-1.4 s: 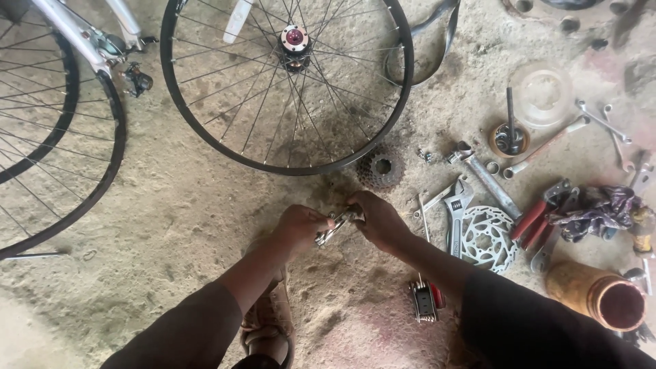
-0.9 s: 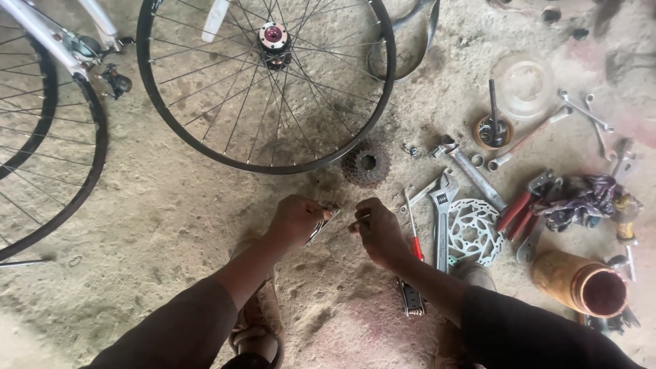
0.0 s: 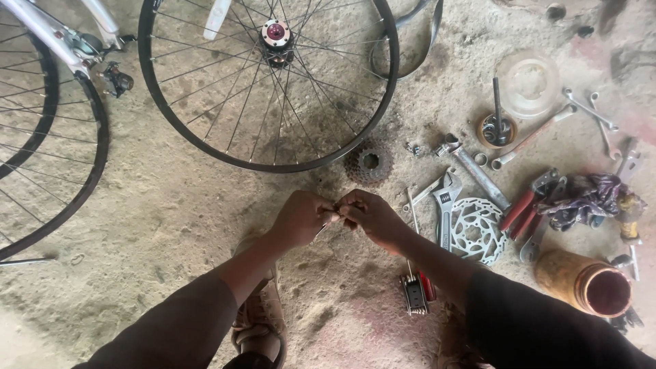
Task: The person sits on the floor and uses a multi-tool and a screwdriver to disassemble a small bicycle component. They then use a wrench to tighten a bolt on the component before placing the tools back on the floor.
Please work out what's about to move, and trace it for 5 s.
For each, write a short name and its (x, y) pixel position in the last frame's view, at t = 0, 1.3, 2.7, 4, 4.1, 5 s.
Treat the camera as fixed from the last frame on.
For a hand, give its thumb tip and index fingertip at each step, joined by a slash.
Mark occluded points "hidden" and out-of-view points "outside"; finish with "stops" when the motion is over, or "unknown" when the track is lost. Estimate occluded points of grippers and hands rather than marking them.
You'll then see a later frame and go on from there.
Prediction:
left hand: (331, 218)/(332, 216) (324, 223)/(328, 230) (289, 216)/(303, 209) (327, 222)/(328, 218) (327, 222)/(328, 217) (326, 228)/(332, 221)
right hand: (344, 210)/(342, 210) (341, 222)/(342, 220) (354, 229)/(354, 222) (343, 231)/(342, 226) (344, 230)/(343, 225) (345, 228)/(345, 217)

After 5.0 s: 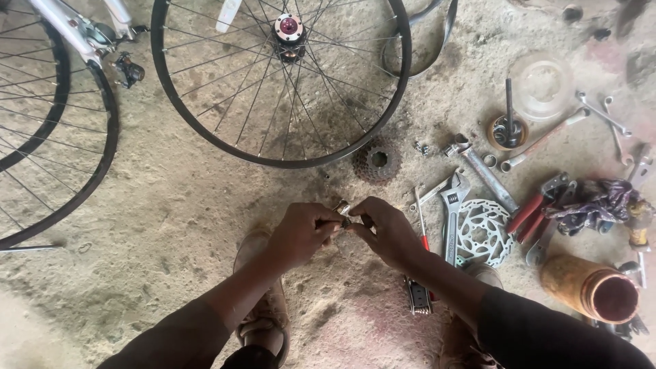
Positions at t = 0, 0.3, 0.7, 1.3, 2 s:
small thin hex key: (351, 223) (350, 223) hidden hidden (365, 211)
right hand: (353, 226)/(353, 216) (350, 228)/(348, 219) (348, 228)/(347, 223) (375, 213)/(370, 202) (363, 213)/(359, 205)

